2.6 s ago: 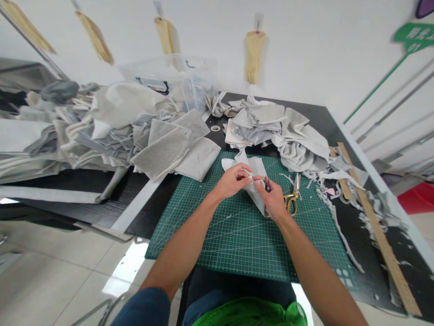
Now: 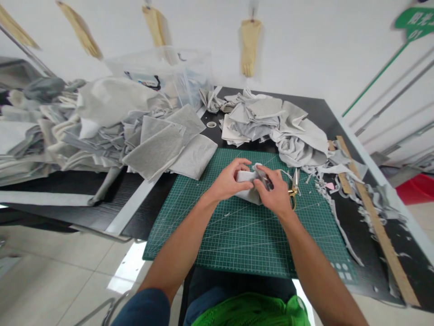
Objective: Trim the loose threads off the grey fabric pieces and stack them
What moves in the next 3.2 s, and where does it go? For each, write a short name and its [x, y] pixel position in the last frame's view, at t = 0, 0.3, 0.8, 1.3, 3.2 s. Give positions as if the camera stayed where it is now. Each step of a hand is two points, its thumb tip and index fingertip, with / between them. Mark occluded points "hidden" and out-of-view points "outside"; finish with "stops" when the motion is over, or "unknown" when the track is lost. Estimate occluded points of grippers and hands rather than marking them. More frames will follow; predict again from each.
light grey fabric piece: [250, 186] [252, 188] [253, 185] [253, 189] [237, 187]
left hand: [254, 186]/[251, 165] [254, 187]/[250, 163] [253, 179]/[251, 177] [255, 177]/[252, 181] [223, 162]/[224, 163]
right hand: [256, 182]/[257, 169] [259, 179]/[260, 178] [261, 181]/[263, 172] [261, 178]/[259, 180] [257, 190]/[250, 186]

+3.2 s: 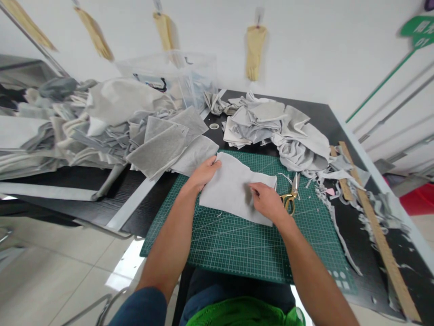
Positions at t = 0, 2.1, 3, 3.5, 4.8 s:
light grey fabric piece: [236, 188] [257, 193] [258, 194] [257, 195] [261, 188]
small black thread snips: hidden [269, 185] [282, 185] [261, 187] hidden
left hand: [223, 163]/[224, 164] [243, 180]/[249, 176] [246, 187]/[254, 179] [246, 186]/[249, 177] [260, 220]/[275, 197]
right hand: [256, 193]/[249, 188] [262, 185]/[257, 183] [272, 174]/[265, 179] [254, 187]/[255, 184] unknown

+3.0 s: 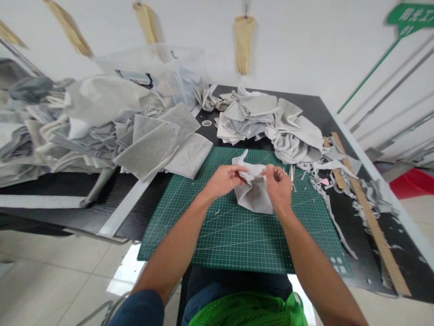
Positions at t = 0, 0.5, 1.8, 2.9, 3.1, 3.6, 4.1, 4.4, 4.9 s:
light grey fabric piece: [254, 188] [253, 190] [256, 183] [229, 172] [206, 154] [195, 150] [193, 157] stops
heather grey fabric piece: [259, 106] [259, 106] [259, 106] [259, 106] [259, 106] [259, 106] [259, 106] [259, 103] [252, 114]
small black thread snips: [277, 178] [257, 182] hidden [242, 168] [225, 162] [223, 163] [255, 160] [258, 155] [268, 153]
left hand: [241, 183]/[250, 174] [242, 182]/[245, 172] [257, 215]/[271, 190] [218, 170]/[226, 163] [198, 158]/[205, 151] [205, 166]/[207, 161] [242, 138]/[244, 138] [256, 123]/[257, 118] [254, 144]/[259, 139]
right hand: [267, 168]/[261, 173] [250, 182]/[251, 179] unknown

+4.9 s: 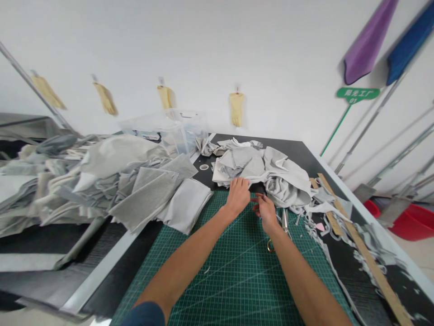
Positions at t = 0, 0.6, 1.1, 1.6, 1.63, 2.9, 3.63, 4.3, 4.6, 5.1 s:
heather grey fabric piece: [243, 165] [241, 216] [241, 223] [237, 242] [237, 242] [244, 245] [237, 261] [239, 271] stops
small black thread snips: [260, 198] [255, 226] [263, 229] [258, 235] [261, 232] [269, 224] [254, 232] [256, 233] [256, 233] [251, 239]
left hand: [247, 191]/[251, 186] [227, 215]/[226, 213] [221, 235]/[218, 227] [228, 233]/[221, 230] [226, 232]/[220, 230] [224, 232]/[227, 213] [227, 239]/[230, 225] [243, 241]/[238, 237] [238, 238]/[232, 234] [242, 240]/[235, 233]
right hand: [259, 198]/[255, 195] [248, 229]/[253, 219] [262, 238]/[261, 224] [250, 237]/[249, 236] [252, 234]/[251, 232] [251, 230]/[252, 229] [244, 235]/[242, 228] [241, 234]/[252, 242] [242, 232]/[245, 237] [242, 237]/[235, 232]

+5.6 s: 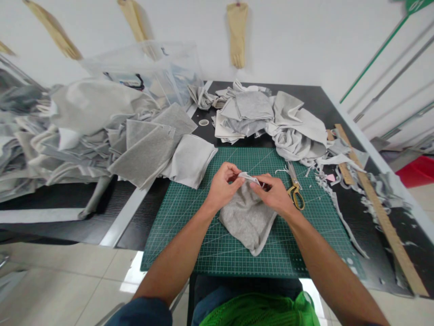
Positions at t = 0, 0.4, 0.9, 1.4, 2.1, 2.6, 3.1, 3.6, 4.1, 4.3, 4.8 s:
small black thread snips: [264, 186] [265, 185] [266, 183] [267, 189] [267, 186] [265, 186] [261, 177] [258, 182] stops
left hand: [247, 179]/[238, 173] [248, 180]/[248, 185] [247, 180]/[243, 182] [243, 180]/[243, 179] [253, 186]/[253, 180] [248, 180]/[245, 176] [245, 178]/[238, 174] [245, 177]/[234, 171] [245, 178]/[236, 172] [247, 179]/[238, 173] [247, 180]/[240, 174]
right hand: [250, 185]/[247, 182] [249, 184]/[250, 187] [253, 181]/[251, 179] [252, 185]/[251, 186] [252, 182]/[249, 188] [250, 184]/[251, 184] [258, 179]/[253, 175] [254, 183]/[248, 172] [251, 185]/[249, 176] stops

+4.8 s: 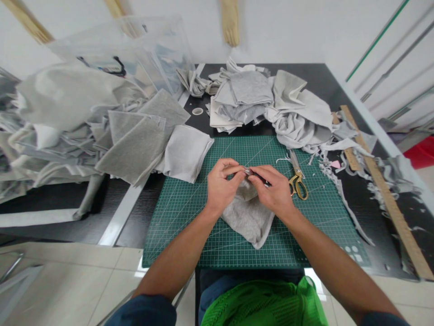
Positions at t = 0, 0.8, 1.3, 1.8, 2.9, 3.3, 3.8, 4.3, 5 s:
heather grey fabric piece: [249, 211] [250, 211] [248, 211] [249, 211] [244, 197] [246, 205] [242, 204] stops
small black thread snips: [258, 177] [260, 175] [258, 174] [259, 176] [270, 174] [259, 176] [268, 173] [268, 172] [263, 176]
left hand: [245, 173]/[238, 166] [249, 172]/[236, 164] [247, 170]/[234, 163] [249, 172]/[236, 164] [216, 158]/[211, 152] [236, 178]/[248, 167] [237, 179]/[240, 179] [245, 176]/[239, 174] [245, 181]/[248, 164]
right hand: [252, 177]/[247, 170] [254, 174]/[249, 170] [255, 176]/[252, 167] [256, 175]/[250, 169] [257, 177]/[259, 174] [254, 180]/[252, 167] [258, 172]/[261, 167] [255, 172]/[255, 173] [247, 182]/[251, 165]

